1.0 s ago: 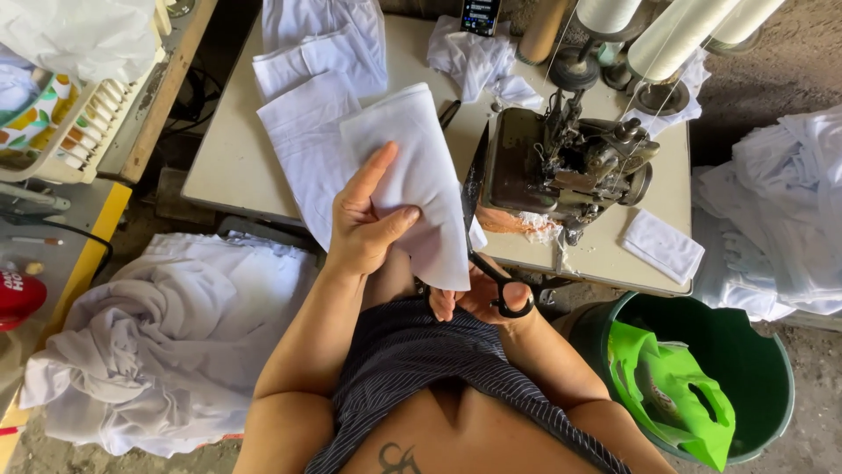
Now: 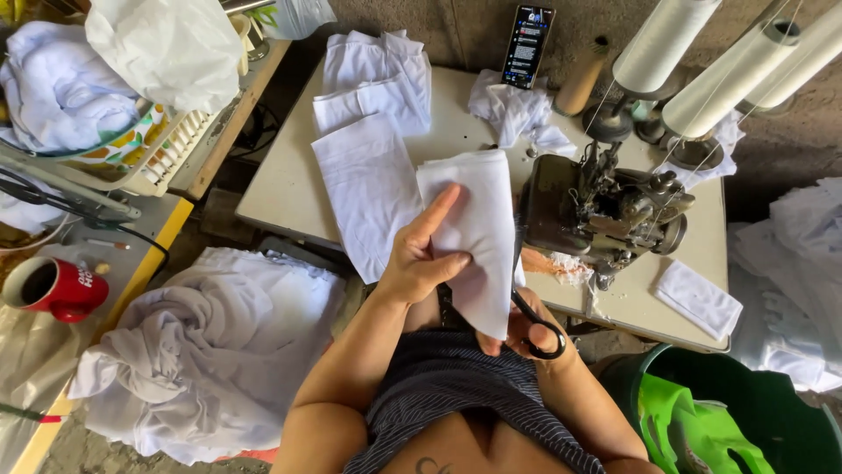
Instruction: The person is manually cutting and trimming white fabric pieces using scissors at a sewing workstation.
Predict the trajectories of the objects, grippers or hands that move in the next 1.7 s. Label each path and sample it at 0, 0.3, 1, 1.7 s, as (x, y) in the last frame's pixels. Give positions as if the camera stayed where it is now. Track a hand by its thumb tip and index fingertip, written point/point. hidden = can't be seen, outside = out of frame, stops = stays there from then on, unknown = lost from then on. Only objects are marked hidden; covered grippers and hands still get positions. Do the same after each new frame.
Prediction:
right hand: (550, 338)/(497, 342) (570, 332)/(494, 333) (550, 314)/(502, 329) (527, 299)/(503, 318)

